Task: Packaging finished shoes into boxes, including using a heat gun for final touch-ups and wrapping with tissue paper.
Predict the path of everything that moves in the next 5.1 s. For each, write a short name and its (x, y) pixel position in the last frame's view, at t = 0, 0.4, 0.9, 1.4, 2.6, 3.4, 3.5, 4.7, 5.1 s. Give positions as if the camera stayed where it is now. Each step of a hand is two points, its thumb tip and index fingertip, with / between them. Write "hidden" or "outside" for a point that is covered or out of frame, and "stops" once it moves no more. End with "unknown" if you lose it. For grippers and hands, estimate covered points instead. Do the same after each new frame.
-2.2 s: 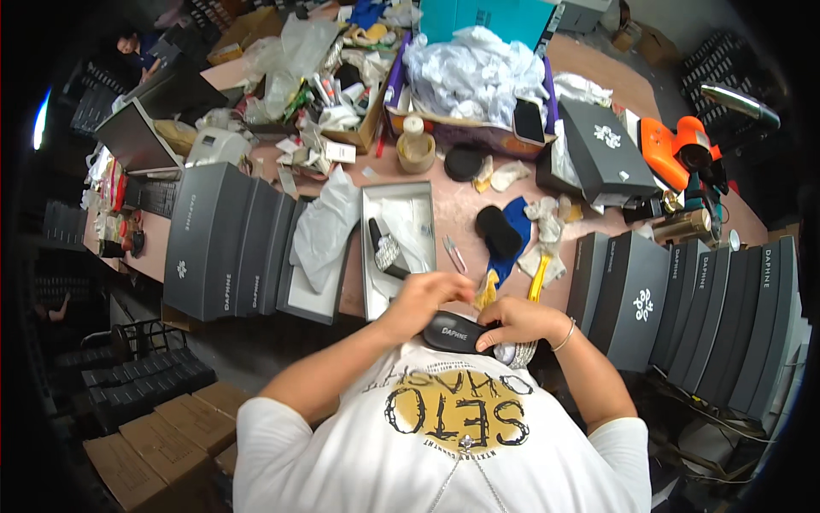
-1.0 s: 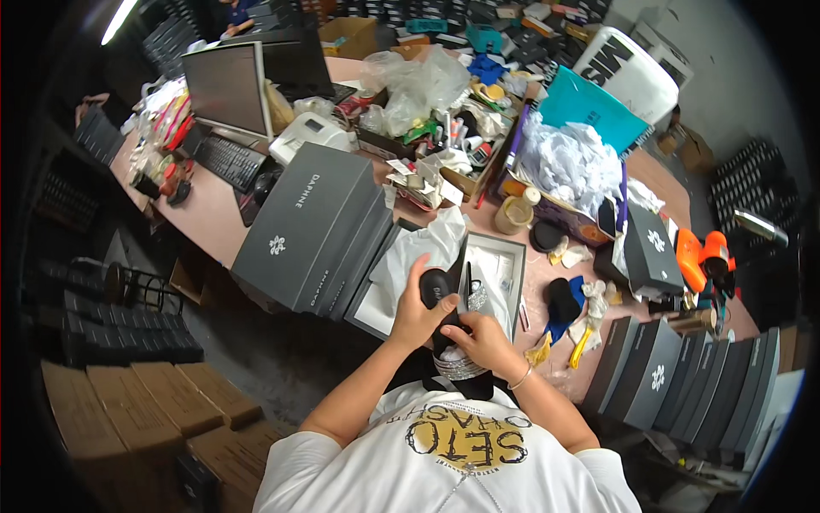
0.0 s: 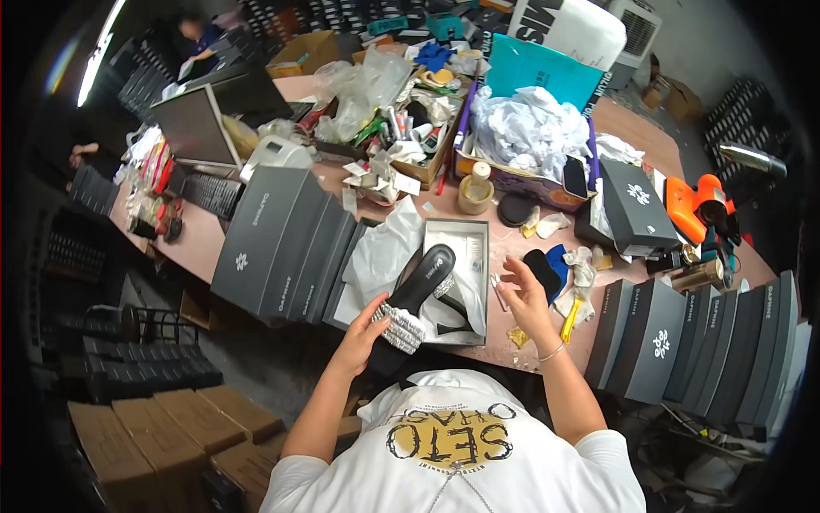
black sandal with rhinestone straps: (413, 298) (417, 315) (506, 290) (519, 265) stops
black sandal with rhinestone straps: (450, 303) (450, 303) (448, 286) (429, 259) (444, 255) (463, 267) (465, 268) (537, 284) (530, 280)
white tissue shoe bag: (383, 251) (383, 251) (383, 251) (383, 251) (383, 251) (383, 251) (383, 251) (385, 237) (410, 257)
left hand: (389, 320)/(390, 296) (372, 295)/(392, 297) (455, 300)/(454, 300) (420, 266)/(433, 271) (433, 273)/(448, 274) (443, 273)/(461, 282) (446, 272)/(464, 283) (367, 206)/(369, 204) (381, 266)/(381, 247)
right hand: (495, 286)/(505, 257) (461, 351)/(463, 339) (507, 321)/(524, 313) (449, 338)/(454, 303) (439, 325)/(466, 276) (496, 292)/(500, 286) (506, 294)/(507, 288) (560, 329)/(524, 318) (553, 310)/(519, 319)

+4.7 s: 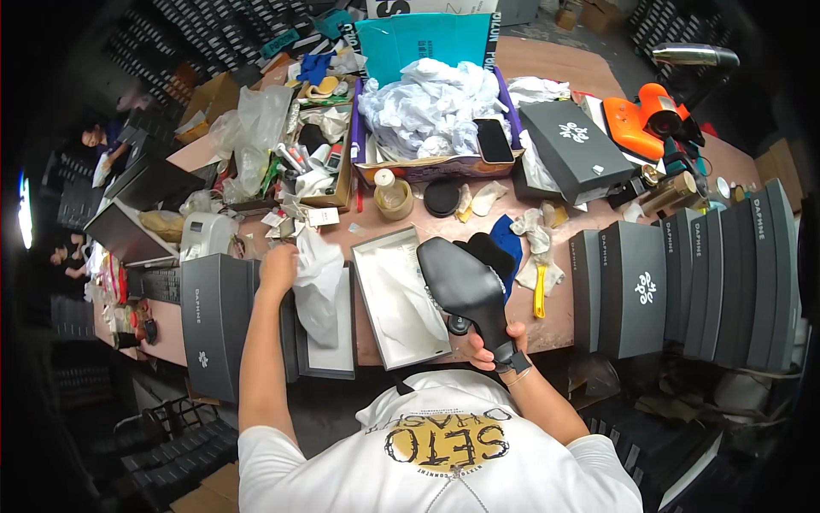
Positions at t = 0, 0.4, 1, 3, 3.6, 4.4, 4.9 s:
black sandal with rhinestone straps: (470, 295) (458, 293) (441, 318) (449, 322) hidden hidden hidden
white tissue shoe bag: (318, 282) (343, 301) (347, 310) (372, 319) (444, 298) (447, 330) (374, 285)
left hand: (292, 256)/(294, 252) (319, 317)/(314, 298) (330, 304)/(329, 294) (405, 308)/(404, 289) (467, 360)/(477, 346) (460, 388)/(441, 354) (419, 332)/(401, 309)
right hand: (517, 326)/(474, 326) (503, 307)/(469, 329) (451, 315)/(435, 320) (495, 318)/(445, 330) (482, 299)/(463, 285) (454, 321)/(448, 299) (456, 294)/(444, 277)

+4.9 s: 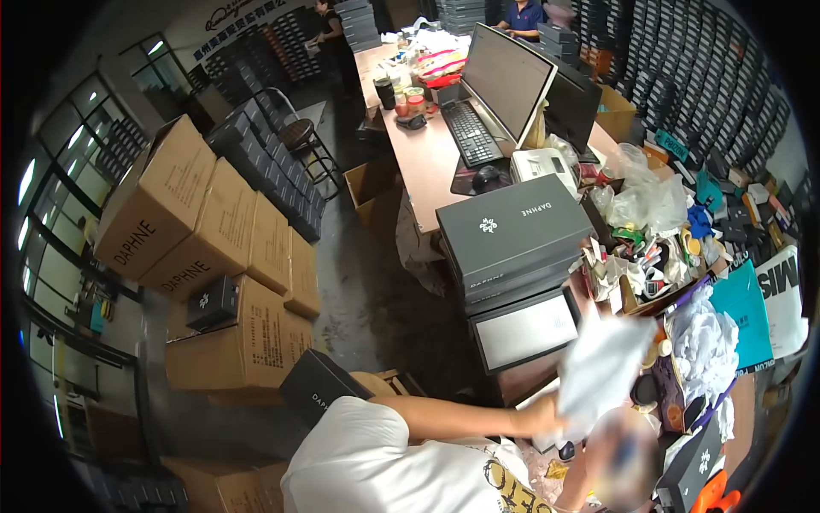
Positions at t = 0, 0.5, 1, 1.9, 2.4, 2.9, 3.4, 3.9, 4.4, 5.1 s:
black sandal with rhinestone straps: (601, 431) (601, 431) (601, 431) (601, 428) (616, 448) (602, 425) (591, 454) (582, 452) (583, 484) hidden
white tissue shoe bag: (598, 374) (577, 483) (552, 389) (577, 401) stops
white tissue shoe bag: (572, 392) (569, 392) (625, 311) (559, 369) (570, 409) (575, 403) (592, 408) (613, 405) (629, 418) (590, 445)
left hand: (567, 423)/(577, 400) (545, 414)/(564, 402) (611, 293)/(605, 299) (523, 355)/(535, 340) (578, 410)/(606, 389) (580, 417)/(607, 399) (612, 405)/(620, 397) (606, 412)/(610, 409) (600, 467)/(623, 472) (573, 453)/(573, 433)
right hand: (610, 439)/(609, 422) (570, 491)/(569, 480) (542, 396)/(559, 398) (561, 435)/(595, 434) (559, 480)/(592, 464) (552, 461)/(591, 448) (560, 499)/(573, 473) (575, 481)/(574, 465) (587, 483)/(588, 469) (531, 454)/(552, 445)

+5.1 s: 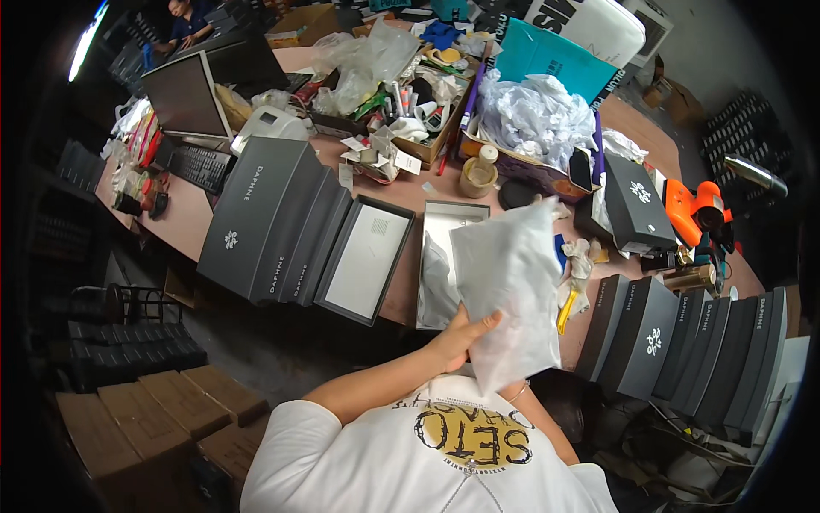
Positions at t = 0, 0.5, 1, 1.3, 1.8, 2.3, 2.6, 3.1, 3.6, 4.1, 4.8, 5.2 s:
white tissue shoe bag: (509, 292) (494, 317) (532, 346) (544, 337) (461, 268) (447, 279) (451, 277) hidden hidden hidden hidden hidden
gray shoebox base: (448, 265) (448, 265) (448, 265) (448, 265) (448, 265) (448, 265) (448, 265) (454, 277) (454, 314) (464, 305) (491, 336) (545, 311)
gray DAPHNE shoebox lid: (365, 259) (365, 259) (365, 259) (365, 259) (365, 259) (365, 259) (364, 257) (455, 266) (458, 274) (470, 272) (498, 294) (573, 273)
left hand: (497, 318)/(487, 296) (475, 289)/(472, 244) (469, 253)/(454, 240) (457, 244)/(450, 235) (449, 259)/(446, 256) (434, 274)/(424, 248) (386, 296)/(375, 290) (426, 285)/(417, 275) (416, 277)/(435, 290) (427, 266)/(448, 281) (438, 364)/(490, 361) (494, 360)/(536, 358)
right hand: (472, 346)/(479, 323) (500, 305)/(494, 289) (546, 334)/(533, 322) (556, 326)/(544, 314) (470, 252)/(465, 245) (456, 274)/(456, 249) (500, 285)/(511, 265) (476, 278)/(487, 271) (514, 296)/(491, 295) (527, 286)/(491, 287) (561, 355)/(543, 350) (548, 372)/(535, 367)

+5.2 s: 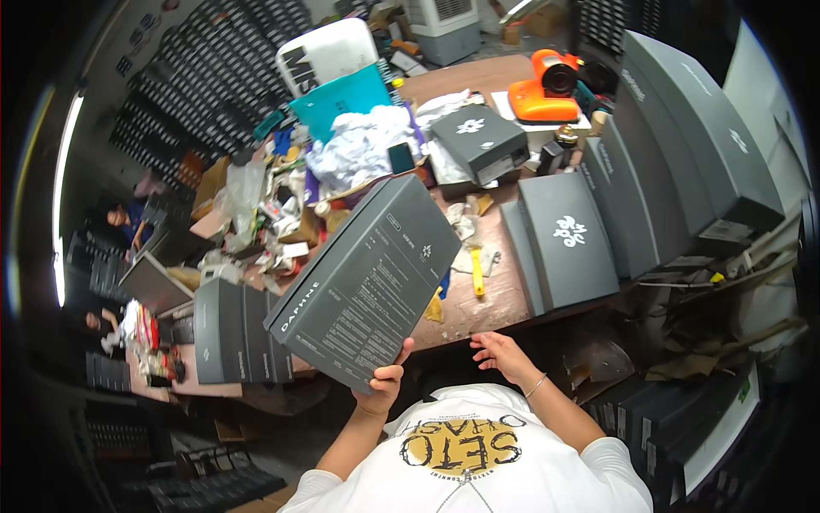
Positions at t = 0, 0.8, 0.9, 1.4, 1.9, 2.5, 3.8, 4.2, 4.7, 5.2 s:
gray shoebox base: (369, 290) (555, 248) stops
gray DAPHNE shoebox lid: (323, 254) (561, 231) stops
gray shoebox base: (231, 332) (231, 332) (243, 344) (338, 320) (338, 284) stops
gray DAPHNE shoebox lid: (208, 332) (208, 332) (218, 348) (339, 312) (321, 310) (302, 322) stops
green pointed flat shoe: hidden hidden hidden hidden hidden hidden (374, 299) (331, 284) (330, 332) (331, 324)
white tissue shoe bag: hidden hidden hidden hidden (356, 292) (368, 291) (306, 317) (306, 306) (307, 322) (307, 322)
crumpled paper stuffing wad: hidden hidden hidden hidden hidden hidden hidden (352, 279) (343, 319) (380, 275)
shoe support stick: hidden hidden hidden hidden hidden hidden hidden (341, 290) (343, 348) (336, 337)
left hand: (356, 349)/(395, 330) (200, 330)/(174, 330) (200, 366)/(189, 372) (329, 355)/(333, 351) (280, 329)/(281, 317) (375, 330)/(377, 319) (259, 322)/(272, 331) (308, 314)/(308, 304) (303, 316)/(331, 309) (306, 310)/(336, 305)
right hand: (482, 336)/(473, 338) (406, 341)/(406, 342) (343, 355)/(347, 351) (358, 335)/(367, 313) (333, 365)/(336, 350) (390, 274)/(382, 248) (399, 285)/(396, 287) (341, 318)/(352, 303) (326, 325)/(324, 316) (326, 318)/(328, 312)

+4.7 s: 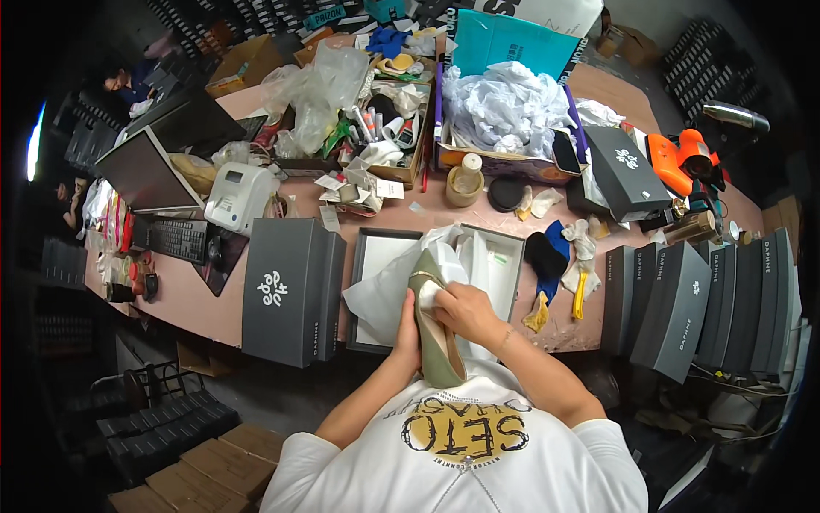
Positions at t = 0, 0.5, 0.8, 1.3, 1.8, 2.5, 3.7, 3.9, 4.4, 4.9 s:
green pointed flat shoe: (434, 318) (440, 310) (427, 308) (436, 318) (447, 325) (465, 317) (464, 324) (464, 324) (466, 323) (448, 326)
crumpled paper stuffing wad: (430, 294) (502, 264) stops
pink thread snips: (512, 288) (512, 288) (512, 288) (512, 288) (512, 288) (515, 285) (487, 296) (488, 296) (506, 286) (541, 282)
shoe support stick: (451, 344) (449, 330) (460, 289) hidden hidden hidden hidden hidden hidden hidden
left hand: (404, 289)/(437, 286) (412, 283)/(446, 284) (396, 284)/(432, 286) (407, 284)/(437, 280) (424, 266)/(446, 265) (460, 294)/(441, 240) (460, 301)/(441, 245) (461, 301)/(441, 245) (469, 300)/(444, 245) (438, 298)/(439, 275)
right hand: (437, 311)/(442, 301) (439, 301)/(444, 296) (481, 308)/(484, 302) (411, 278)/(416, 291) (483, 338)/(459, 344) (514, 291)/(511, 280) (482, 308)/(491, 290) (483, 308)/(493, 291) (503, 292)/(511, 282) (535, 285)/(537, 272)

